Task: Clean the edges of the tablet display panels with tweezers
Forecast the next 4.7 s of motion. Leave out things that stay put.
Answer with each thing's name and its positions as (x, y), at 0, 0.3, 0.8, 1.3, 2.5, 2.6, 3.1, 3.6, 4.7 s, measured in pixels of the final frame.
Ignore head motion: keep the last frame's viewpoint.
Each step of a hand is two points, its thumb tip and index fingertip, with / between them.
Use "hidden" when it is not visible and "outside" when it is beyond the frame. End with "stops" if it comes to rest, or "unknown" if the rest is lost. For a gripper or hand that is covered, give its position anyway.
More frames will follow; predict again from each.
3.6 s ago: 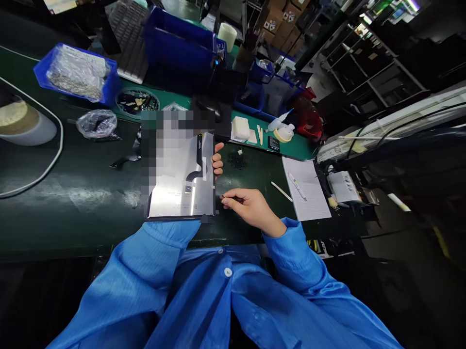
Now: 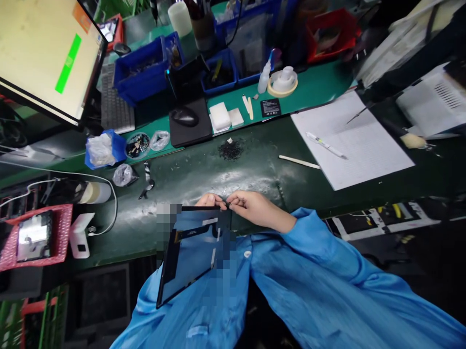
tablet display panel with silver back and flex cable: (193, 250) (193, 245) (214, 263) (234, 275) (226, 273) (204, 262) (194, 227) (203, 210) (197, 208)
dark metal tweezers: (234, 202) (239, 203) (249, 205) (253, 204) (269, 187) (269, 189) (248, 219) (252, 220) (232, 208)
left hand: (214, 195)/(220, 201) (216, 192)/(223, 210) (232, 195)/(234, 214) (241, 205)/(242, 203) (228, 203)/(227, 215) (216, 196)/(214, 209) (209, 190)/(219, 199) (192, 221)/(189, 208) (233, 208)/(235, 208)
right hand: (232, 207)/(226, 206) (236, 206)/(230, 206) (244, 208)/(239, 206) (246, 206)/(241, 206) (261, 190)/(258, 189) (261, 191)/(259, 190) (237, 227)/(238, 227) (239, 222)/(241, 221) (298, 168)/(298, 162)

